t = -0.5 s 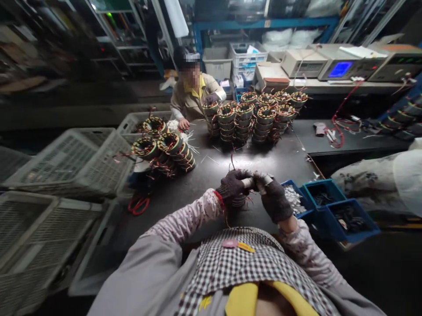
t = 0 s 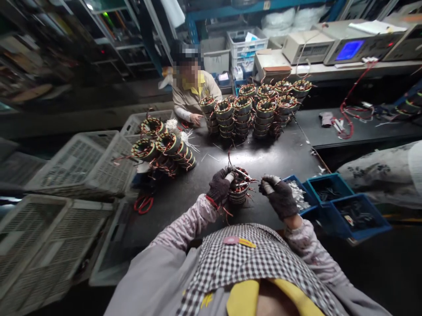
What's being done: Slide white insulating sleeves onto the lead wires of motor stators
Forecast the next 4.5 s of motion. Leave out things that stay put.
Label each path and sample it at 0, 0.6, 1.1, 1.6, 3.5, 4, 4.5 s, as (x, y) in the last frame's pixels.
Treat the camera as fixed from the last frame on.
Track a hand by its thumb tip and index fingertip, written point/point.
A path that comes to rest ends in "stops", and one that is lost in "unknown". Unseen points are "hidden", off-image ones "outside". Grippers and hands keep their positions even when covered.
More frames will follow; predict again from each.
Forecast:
wound motor stator with lead wires: (238, 181) (239, 180) (240, 181) (239, 179) (246, 179) (250, 183) (255, 188)
thin black insulating sleeve: (262, 183) (269, 186) (257, 182) (253, 181) hidden (253, 182) hidden

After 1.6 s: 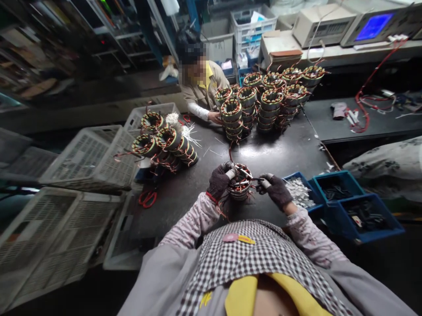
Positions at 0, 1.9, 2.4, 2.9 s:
wound motor stator with lead wires: (240, 178) (247, 179) (252, 183) (257, 190)

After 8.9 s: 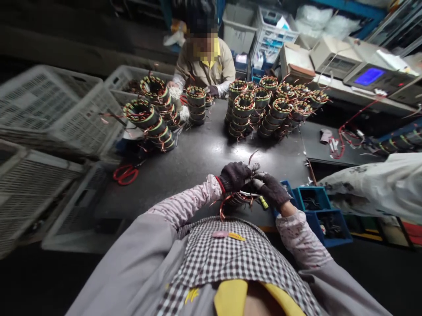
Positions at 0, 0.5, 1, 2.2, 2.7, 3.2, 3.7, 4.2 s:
left hand: (251, 179)/(255, 170) (250, 184)/(253, 175) (242, 180)/(244, 177) unknown
right hand: (254, 180)/(247, 179) (271, 193)/(268, 191) (255, 204)/(252, 203) unknown

